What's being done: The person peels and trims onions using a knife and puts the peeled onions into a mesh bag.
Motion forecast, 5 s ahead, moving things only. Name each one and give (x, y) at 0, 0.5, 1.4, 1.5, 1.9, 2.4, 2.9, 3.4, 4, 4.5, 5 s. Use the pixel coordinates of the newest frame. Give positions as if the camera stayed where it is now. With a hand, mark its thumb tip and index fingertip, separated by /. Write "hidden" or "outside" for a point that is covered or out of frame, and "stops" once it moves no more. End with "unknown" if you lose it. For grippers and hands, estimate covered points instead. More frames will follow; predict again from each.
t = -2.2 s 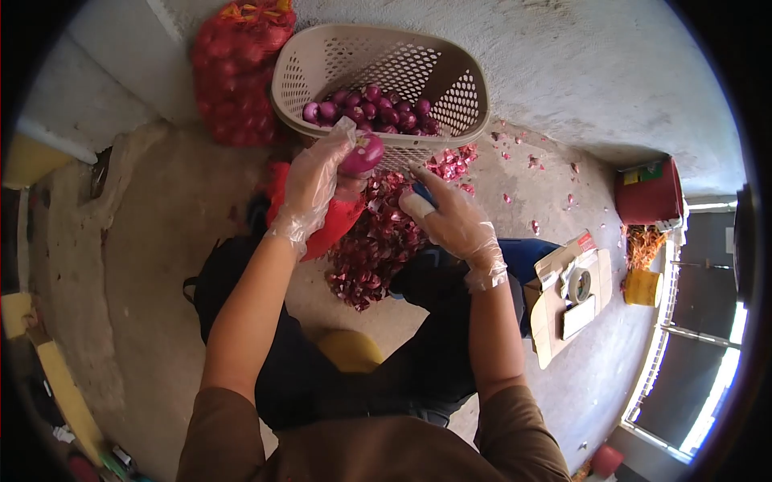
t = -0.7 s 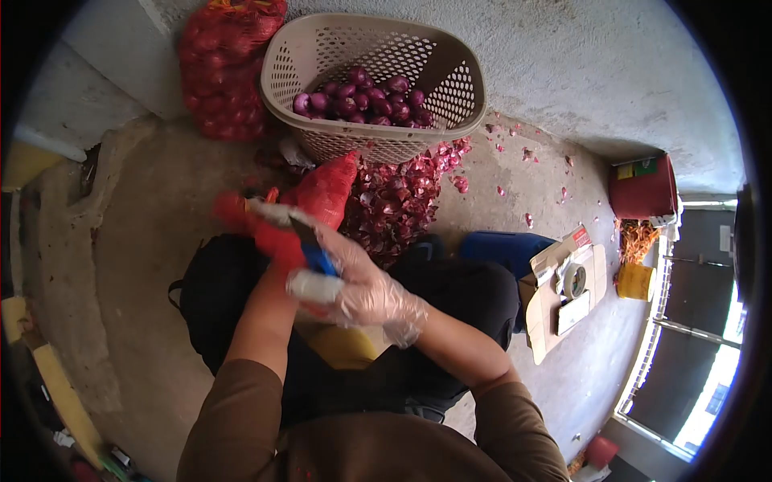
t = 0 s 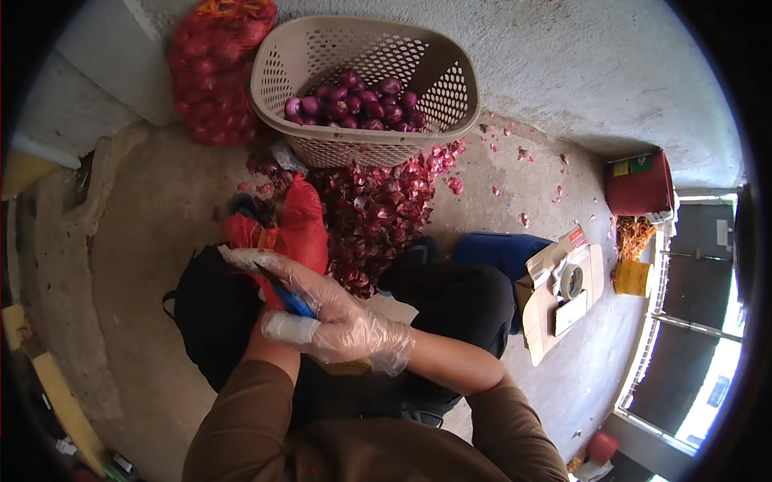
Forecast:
blue-handled knife: (285, 293) (293, 290) (307, 310) (306, 314) (297, 302) (330, 230) (296, 296) (294, 308) (353, 212) (386, 163) (387, 165)
loose red mesh bag: (287, 235) (304, 243) (303, 252) (305, 255) (312, 260) (297, 269) (317, 261) (305, 262) (288, 235) (311, 224) (324, 222)
large red onion: hidden hidden hidden hidden hidden hidden hidden hidden hidden (344, 215) (347, 191)
left hand: (288, 262)/(284, 257) (297, 265)/(292, 258) (301, 266)/(293, 258) (301, 266)/(294, 258) (306, 264)/(298, 255) (312, 262)/(303, 252) (312, 267)/(302, 256) (308, 270)/(297, 258) (299, 208)/(289, 192) (352, 229)/(361, 210) (352, 226)/(363, 161)
right hand: (269, 330)/(234, 256) (275, 323)/(247, 250) (284, 348)/(262, 327) (280, 352)/(258, 329) (274, 335)/(255, 309) (302, 251)/(295, 235) (265, 334)/(258, 311) (267, 345)/(257, 316) (317, 231)/(317, 201) (373, 172)/(381, 161) (384, 200)/(392, 160)

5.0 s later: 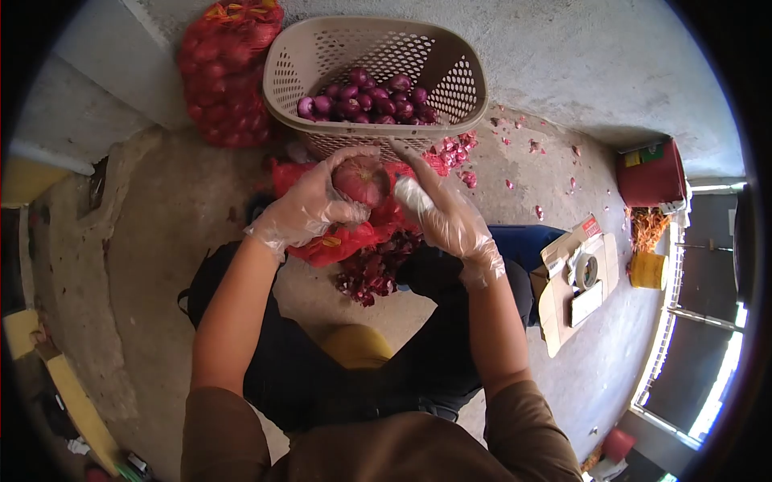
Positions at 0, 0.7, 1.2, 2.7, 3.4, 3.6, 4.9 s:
blue-handled knife: (399, 157) (401, 160) (375, 179) (374, 170) (397, 158) (405, 155) (410, 167)
large red onion: (361, 181) (374, 180) (355, 175) (352, 176) (358, 171) (360, 171) (338, 147)
left hand: (367, 213)/(375, 152) (385, 187)/(399, 166) (339, 148)/(368, 152) (332, 139)/(364, 136) (337, 143)/(369, 137) (336, 144)/(371, 133) (318, 126)/(358, 136)
right hand: (396, 187)/(404, 150) (400, 172)/(396, 142) (373, 198)/(397, 145) (370, 188)/(373, 146) (399, 166)/(388, 170) (411, 160)/(399, 189) (402, 185)/(422, 138)

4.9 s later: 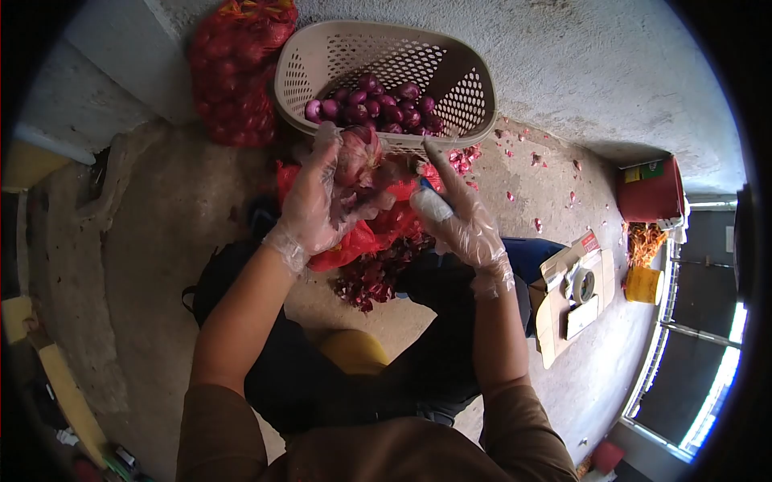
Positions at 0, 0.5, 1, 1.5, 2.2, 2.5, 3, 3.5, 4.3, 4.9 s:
blue-handled knife: (422, 181) (393, 196) (391, 193) (380, 194) (391, 197) (421, 172) (442, 166) (431, 171) (428, 163) (414, 182)
large red onion: (353, 157) (374, 176) (368, 179) (359, 189) (368, 184) (372, 179) (382, 166) (372, 155) (386, 165) (375, 169)
left hand: (335, 135)/(373, 147) (354, 149)/(388, 140) (351, 157)/(372, 131) (344, 148)/(369, 129) (351, 150)/(380, 131) (334, 154)/(378, 140) (366, 153)/(382, 133) (376, 156)/(372, 116) (398, 191)/(386, 121) (391, 196)/(384, 138)
right hand: (415, 198)/(434, 151) (382, 214)/(416, 142) (381, 218)/(394, 154) (373, 218)/(378, 154) (379, 208)/(390, 154) (416, 189)/(423, 145) (445, 160)/(451, 137) (418, 183)/(444, 141) (424, 174)/(435, 130) (406, 201)/(411, 151)

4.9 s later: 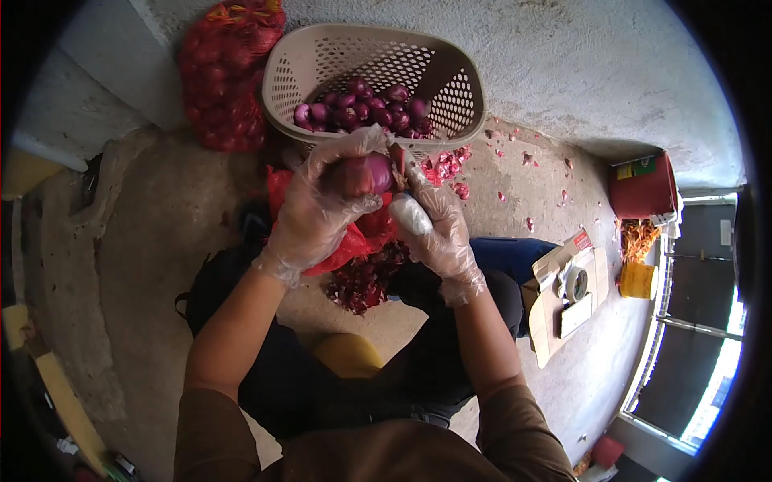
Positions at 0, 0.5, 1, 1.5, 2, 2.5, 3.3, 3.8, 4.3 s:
blue-handled knife: (401, 187) (424, 176) (398, 202) (397, 186) (410, 184) (395, 191) (407, 185) (391, 213) (399, 205)
large red onion: (361, 175) (349, 170) (357, 195) (355, 177) (354, 168) (357, 189) (348, 171) (356, 182) (357, 186)
left hand: (378, 201)/(369, 144) (375, 205)/(347, 134) (384, 225)/(362, 158) (369, 195)/(351, 134) (346, 179)/(346, 130) (362, 191)/(355, 149) (338, 157)/(357, 139) (325, 145)/(359, 138) (331, 151)/(372, 127)
right hand: (393, 206)/(397, 155) (411, 193)/(410, 146) (400, 221)/(385, 172) (395, 202)/(383, 172) (406, 200)/(402, 153) (389, 207)/(381, 165) (400, 205)/(420, 149) (380, 226)/(392, 156) (390, 216)/(401, 147)

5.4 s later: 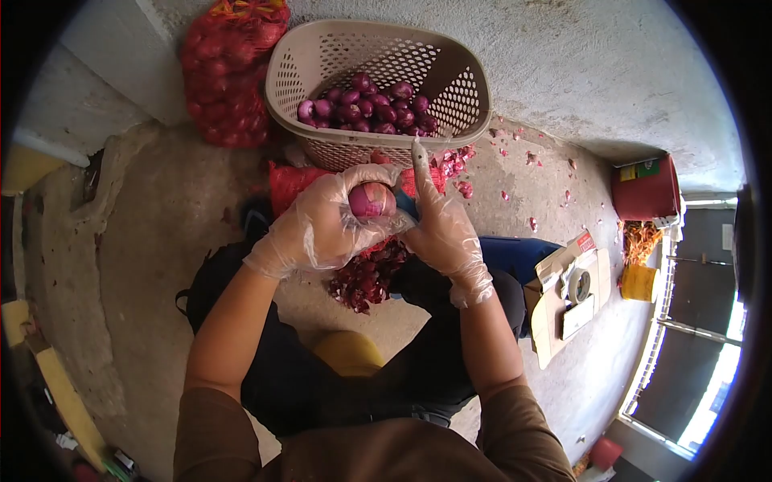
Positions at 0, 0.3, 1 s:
large red onion: (372, 204) (361, 193) (343, 173)
left hand: (389, 231)/(393, 181) (383, 220)/(382, 177) (334, 163)/(348, 145)
right hand: (394, 218)/(426, 145) (396, 217)/(425, 150) (395, 220)/(408, 162)

